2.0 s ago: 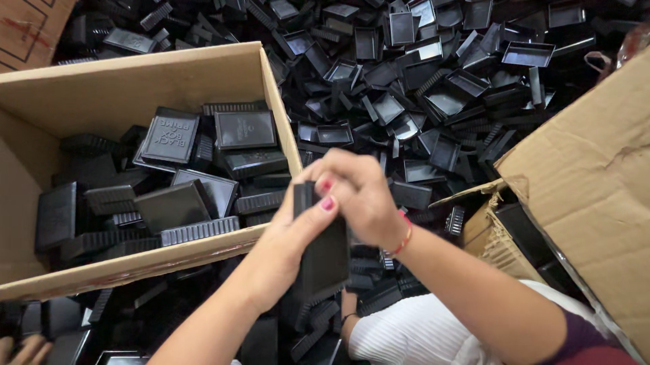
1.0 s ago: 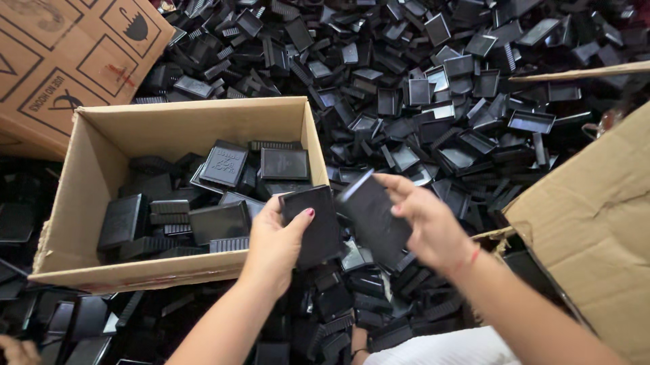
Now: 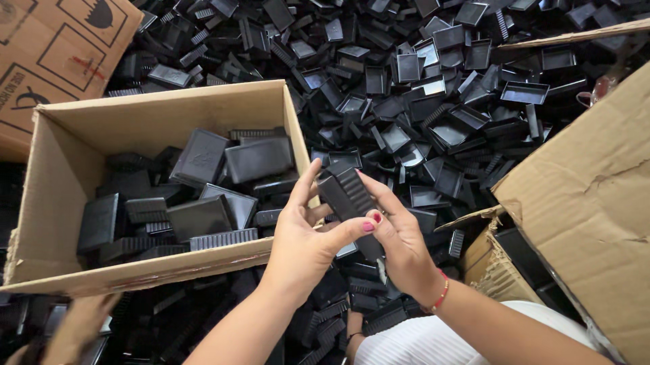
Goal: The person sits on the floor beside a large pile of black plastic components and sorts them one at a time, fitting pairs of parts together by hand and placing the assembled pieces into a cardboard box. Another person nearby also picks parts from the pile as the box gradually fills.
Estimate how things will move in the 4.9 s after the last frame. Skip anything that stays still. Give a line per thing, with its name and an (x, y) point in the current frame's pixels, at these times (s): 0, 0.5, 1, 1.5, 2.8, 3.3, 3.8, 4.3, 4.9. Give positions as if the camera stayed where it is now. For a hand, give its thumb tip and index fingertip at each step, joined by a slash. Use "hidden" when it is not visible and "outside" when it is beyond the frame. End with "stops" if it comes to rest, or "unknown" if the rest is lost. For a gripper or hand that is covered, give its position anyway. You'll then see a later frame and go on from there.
black plastic case half: (343, 211) (336, 222) (191, 170) (148, 179) stops
black plastic case half: (357, 208) (344, 218) (191, 167) (148, 175) stops
black plastic case half: hidden hidden hidden hidden (295, 223) (272, 224) (253, 228) (293, 222) (347, 222)
black plastic case half: hidden hidden hidden hidden hidden hidden hidden (361, 232) (378, 219)
left hand: (368, 227)/(318, 163) (356, 225)/(323, 173) (259, 185)/(186, 130) (285, 216)/(267, 182) (269, 203)/(320, 229) (251, 216)/(273, 194) (237, 209)/(248, 176) (295, 200)/(263, 167) (351, 223)/(332, 173)
right hand: (373, 214)/(355, 177) (348, 256)/(337, 199) (358, 206)/(354, 197) (317, 342)/(315, 313) (362, 239)/(360, 234) (386, 252)/(386, 236) (388, 275)/(386, 269) (369, 222)/(348, 205) (378, 256)/(353, 178)

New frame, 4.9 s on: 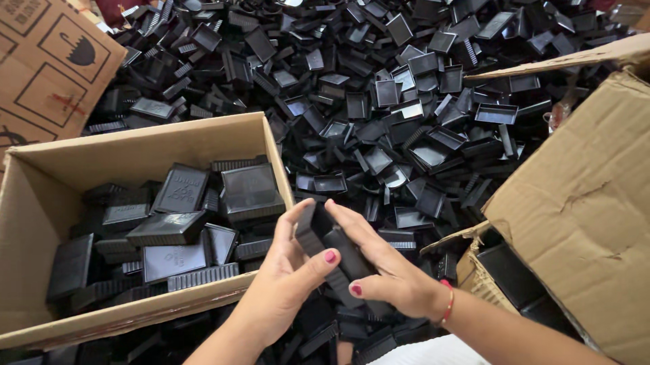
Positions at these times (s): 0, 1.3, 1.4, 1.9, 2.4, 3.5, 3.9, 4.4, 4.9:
black plastic case half: (323, 255) (318, 258) (316, 258) (152, 192) (133, 215) stops
black plastic case half: (350, 253) (328, 253) (321, 255) (154, 189) (132, 213) stops
black plastic case half: hidden hidden hidden hidden hidden hidden (338, 260) (314, 212) (255, 251)
left hand: (329, 254)/(312, 203) (323, 265)/(291, 210) (316, 263)/(285, 208) (205, 217)/(139, 172) (284, 264)/(263, 214) (304, 294)/(287, 244) (302, 287)/(290, 240) (311, 251)/(281, 198) (227, 239)/(282, 230)
right hand: (357, 288)/(330, 208) (334, 308)/(332, 231) (329, 293)/(331, 233) (353, 236)/(346, 207) (371, 314)/(373, 281) (319, 264)/(332, 272) (320, 279)/(334, 258) (321, 233)/(321, 184) (334, 238)/(330, 218)

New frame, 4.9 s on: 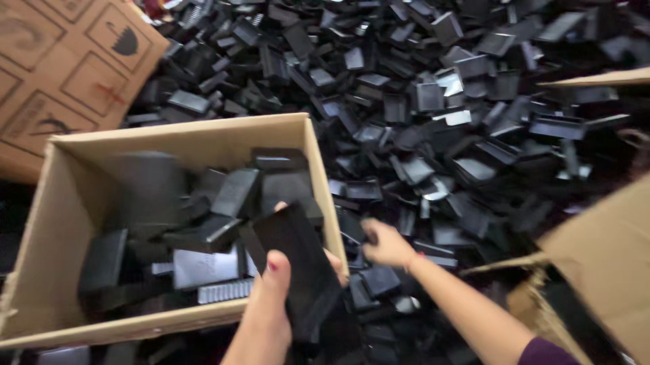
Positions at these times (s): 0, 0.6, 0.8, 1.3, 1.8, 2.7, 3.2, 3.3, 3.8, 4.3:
black plastic case half: (295, 269) (296, 268) (287, 257) (348, 258) (364, 281) (229, 227) (107, 233) stops
black plastic case half: hidden hidden (353, 307) (395, 236) (386, 270) (232, 222) (107, 230) stops
black plastic case half: hidden hidden hidden hidden hidden hidden hidden hidden (391, 249) (314, 313)
left hand: (265, 254)/(320, 245) (263, 259)/(270, 210) (252, 241)/(267, 194) (365, 281)/(324, 204) (390, 314)/(353, 216) (269, 260)/(219, 224) (299, 278)/(282, 219) (304, 283)/(288, 223) (349, 295)/(334, 234) (281, 282)/(319, 239)
right hand: (364, 249)/(360, 226) (380, 324)/(364, 292) (370, 353)/(345, 310) (414, 276)/(393, 209) (425, 306)/(396, 240) (378, 308)/(373, 253) (354, 307)/(367, 284) (347, 335)/(355, 299) (392, 239)/(381, 229) (376, 229)/(366, 232)

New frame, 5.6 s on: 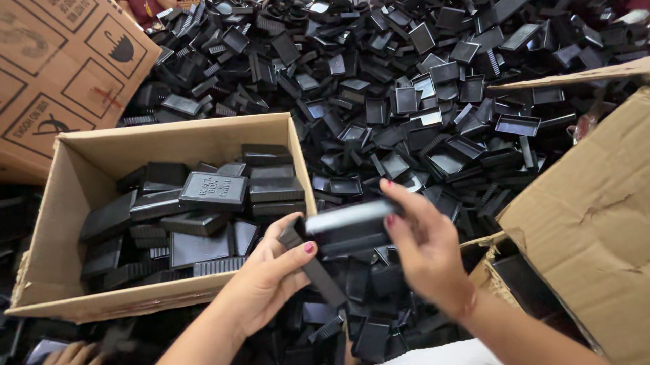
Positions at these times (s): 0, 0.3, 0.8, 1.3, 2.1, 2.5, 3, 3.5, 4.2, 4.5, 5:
black plastic case half: (313, 264) (329, 259) (341, 261) (337, 257) (217, 186) (220, 172) stops
black plastic case half: (352, 227) (357, 254) (361, 252) (354, 252) (217, 181) (218, 173) stops
black plastic case half: hidden hidden hidden hidden hidden hidden (364, 317) (321, 261) (266, 264) (277, 266) (277, 257)
left hand: (310, 245)/(305, 215) (321, 251)/(315, 208) (342, 273)/(327, 207) (341, 274)/(320, 209) (205, 237)/(163, 191) (226, 248)/(190, 201) (296, 258)/(289, 218) (323, 252)/(341, 257) (218, 255)/(285, 246) (217, 251)/(283, 241) (253, 239)/(261, 194)
right hand: (391, 224)/(385, 193) (361, 286)/(368, 211) (385, 285)/(361, 232) (354, 300)/(348, 247) (360, 244)/(356, 224) (340, 335)/(318, 311) (355, 298)/(345, 297) (361, 195)/(343, 202) (372, 306)/(366, 295) (359, 287)/(355, 283) (402, 199)/(372, 189)

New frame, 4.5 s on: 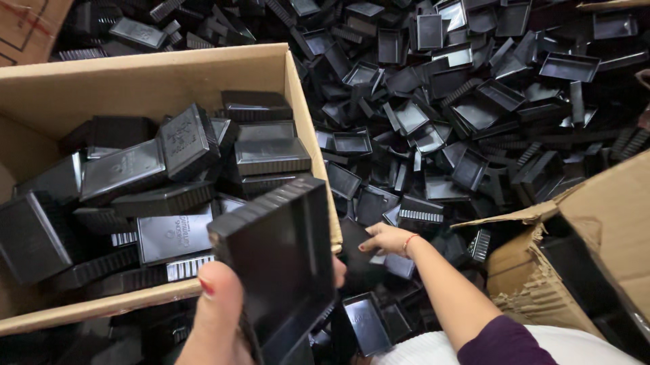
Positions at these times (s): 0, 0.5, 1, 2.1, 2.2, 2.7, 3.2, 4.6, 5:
black plastic case half: (279, 269) (281, 260) (329, 241) (118, 264) (100, 266) stops
black plastic case half: hidden (397, 163) (358, 216) (120, 255) (99, 258) stops
black plastic case half: hidden hidden hidden hidden hidden hidden (376, 189) (247, 291) (259, 276)
left hand: (190, 257)/(285, 230) (243, 244)/(251, 167) (343, 278)/(306, 164) (185, 207)/(126, 153) (201, 220)/(158, 167) (284, 274)/(275, 218) (341, 273)/(332, 202) (234, 278)/(251, 233) (262, 312)/(252, 208)
right hand: (363, 250)/(358, 246) (425, 160)/(387, 146) (397, 290)/(356, 203) (370, 211)/(366, 174) (378, 193)/(378, 172) (407, 227)/(404, 201) (387, 186)/(375, 179) (366, 222)/(371, 192) (367, 245)/(364, 227)

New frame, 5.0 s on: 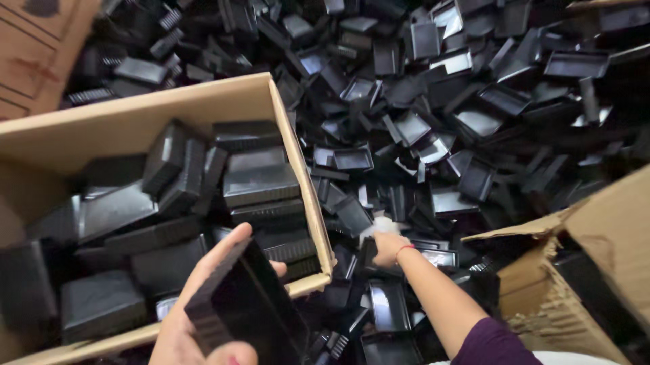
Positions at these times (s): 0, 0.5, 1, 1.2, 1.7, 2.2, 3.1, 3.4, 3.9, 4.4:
black plastic case half: (249, 309) (238, 283) (224, 281) (229, 274) (315, 317) (313, 314) (206, 239) stops
black plastic case half: hidden hidden hidden (301, 316) (342, 298) (321, 306) (206, 235) stops
black plastic case half: hidden hidden hidden hidden hidden hidden (331, 291) (378, 227) (253, 278) (273, 283)
left hand: (243, 353)/(243, 238) (199, 270)/(223, 212) (168, 268)/(192, 212) (187, 269)/(202, 211) (333, 359)/(306, 237) (323, 335)/(281, 270) (250, 302)/(245, 260) (336, 317)/(297, 225) (300, 316)/(247, 215) (321, 339)/(268, 223)
right hand: (377, 259)/(374, 240) (357, 280)/(338, 262) (343, 326)/(338, 300) (318, 329)/(306, 309) (354, 364)/(336, 280) (319, 354)/(326, 296) (347, 301)/(345, 290) (365, 243)/(363, 230) (360, 175)/(366, 175) (373, 262)/(368, 254)

